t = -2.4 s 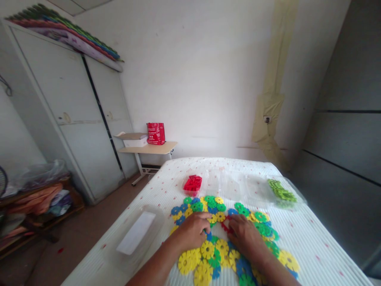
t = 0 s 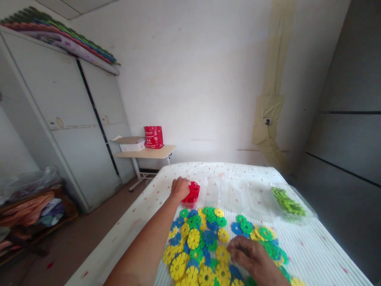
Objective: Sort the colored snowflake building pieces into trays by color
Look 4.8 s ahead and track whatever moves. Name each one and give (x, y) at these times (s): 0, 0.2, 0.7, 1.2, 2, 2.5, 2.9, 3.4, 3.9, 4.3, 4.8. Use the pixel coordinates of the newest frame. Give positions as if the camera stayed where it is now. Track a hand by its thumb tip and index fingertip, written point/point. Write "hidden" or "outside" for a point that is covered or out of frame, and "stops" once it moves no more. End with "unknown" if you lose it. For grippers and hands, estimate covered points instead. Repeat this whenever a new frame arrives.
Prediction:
pile of yellow, green and blue snowflake pieces: (213, 250) (213, 250) (213, 250) (228, 269) (225, 275) outside (227, 283) (229, 277) (228, 265) (229, 266) (221, 272)
left hand: (186, 186)/(191, 187) (187, 188)/(192, 188) (180, 211)/(189, 208) (190, 244)/(183, 224) (207, 253)/(209, 234) (215, 242)/(214, 222) (204, 283)/(200, 244) outside/(211, 255) outside/(230, 258) (232, 283)/(228, 244) (210, 242)/(211, 231)
right hand: (231, 250)/(231, 258) (231, 249)/(232, 257) (258, 228)/(254, 232) (267, 236)/(266, 227) (235, 249)/(226, 232) (222, 237)/(214, 227) outside/(251, 252) outside/(257, 263) outside/(234, 247) (245, 269)/(231, 235) (221, 233)/(215, 218)

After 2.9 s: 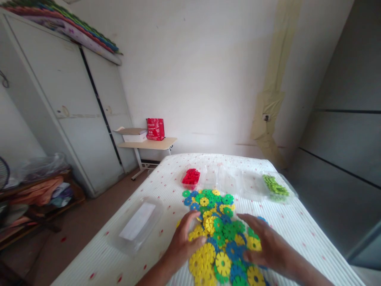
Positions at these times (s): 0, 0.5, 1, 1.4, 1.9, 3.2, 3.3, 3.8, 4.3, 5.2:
pile of yellow, green and blue snowflake pieces: (220, 237) (222, 236) (221, 228) (222, 226) (216, 229) (209, 225) (209, 226) (208, 228) (207, 229) (210, 225)
left hand: (203, 238)/(199, 213) outside/(208, 223) (226, 260)/(224, 225) (224, 239)/(222, 214) (208, 212)/(209, 204) (199, 204)/(200, 203) (201, 206)/(203, 206) (199, 200)/(203, 191) (202, 207)/(210, 199) (203, 206)/(208, 194)
right hand: (250, 254)/(240, 219) (257, 271)/(244, 229) (237, 252)/(227, 218) (234, 230)/(225, 207) (217, 205)/(212, 194) (218, 215)/(216, 209) (219, 212)/(218, 213) (205, 198)/(205, 193) (210, 205)/(208, 204) (209, 202)/(207, 206)

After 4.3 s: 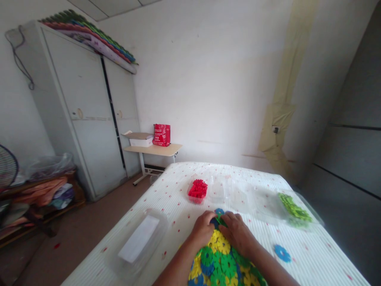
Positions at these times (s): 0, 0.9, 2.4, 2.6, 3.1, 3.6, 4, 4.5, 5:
pile of yellow, green and blue snowflake pieces: (218, 256) (221, 252) (225, 275) (228, 268) (243, 266) (236, 264) stops
left hand: (211, 226)/(220, 216) (212, 224)/(216, 211) outside/(209, 258) outside/(222, 253) (231, 259)/(242, 247) (217, 239)/(223, 234) (213, 238)/(220, 234) (217, 240)/(223, 233) (223, 248)/(225, 239)
right hand: (221, 225)/(217, 223) (219, 221)/(216, 225) outside/(241, 268) outside/(240, 257) (269, 250)/(261, 241) (238, 248)/(237, 229) (247, 254)/(241, 255) (253, 247)/(245, 229) (243, 258)/(250, 267)

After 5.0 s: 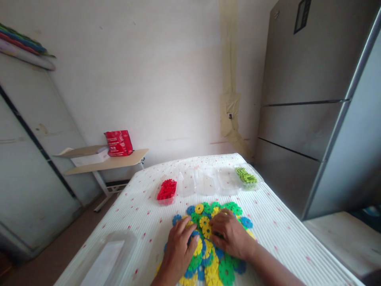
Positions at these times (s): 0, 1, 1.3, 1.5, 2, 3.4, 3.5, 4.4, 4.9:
blue snowflake piece: hidden (247, 222) (246, 221) (243, 214) (232, 212) (229, 214) (229, 214) (230, 214) (234, 209)
left hand: (195, 236)/(196, 226) (173, 226)/(177, 219) (172, 225)/(176, 221) (173, 226)/(177, 222) stops
right hand: (210, 236)/(217, 240) (253, 221)/(249, 217) (253, 226)/(249, 221) (249, 218)/(246, 214) (233, 214)/(227, 211) (229, 215)/(223, 208) (229, 215)/(223, 208) (233, 216)/(227, 212) (235, 214)/(234, 212)

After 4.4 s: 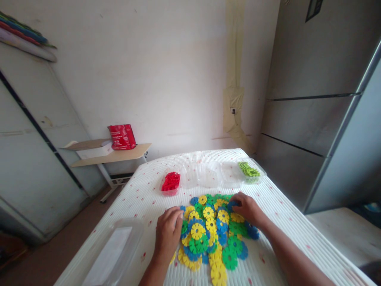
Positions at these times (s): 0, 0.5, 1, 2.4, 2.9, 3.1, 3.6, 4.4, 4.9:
blue snowflake piece: (233, 205) (237, 201) (246, 198) (231, 177) (228, 184) stops
yellow snowflake piece: (203, 199) (203, 199) (203, 199) (203, 199) (203, 199) (203, 199) (202, 199) (212, 178) (209, 183)
left hand: (180, 215)/(183, 212) (180, 216)/(183, 212) (180, 216)/(183, 212) (179, 215)/(183, 213) (179, 217)/(183, 214) (179, 217)/(185, 215) (177, 219)/(182, 219) stops
right hand: (236, 207)/(230, 204) (238, 206)/(237, 204) (250, 199)/(247, 197) (233, 174)/(230, 173) (229, 173)/(228, 174) (227, 182)/(223, 183) (203, 200)/(202, 196) (213, 176)/(210, 173) (219, 183)/(216, 185)

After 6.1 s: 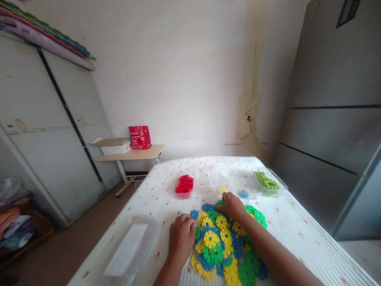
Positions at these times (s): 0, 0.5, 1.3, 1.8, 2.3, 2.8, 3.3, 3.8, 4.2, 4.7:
green snowflake piece: (220, 204) (212, 184) (204, 185) stops
left hand: (192, 225)/(197, 226) (192, 225)/(197, 225) (189, 225)/(194, 224) (190, 223)/(194, 225) (190, 223)/(195, 225) (191, 224)/(195, 226) (190, 228)/(195, 225) (190, 235)/(195, 223) (188, 235)/(192, 231) (188, 242)/(192, 231)
right hand: (221, 207)/(223, 202) (214, 188)/(211, 186) (251, 200)/(248, 201) (264, 202)/(261, 204) (262, 203)/(260, 206) stops

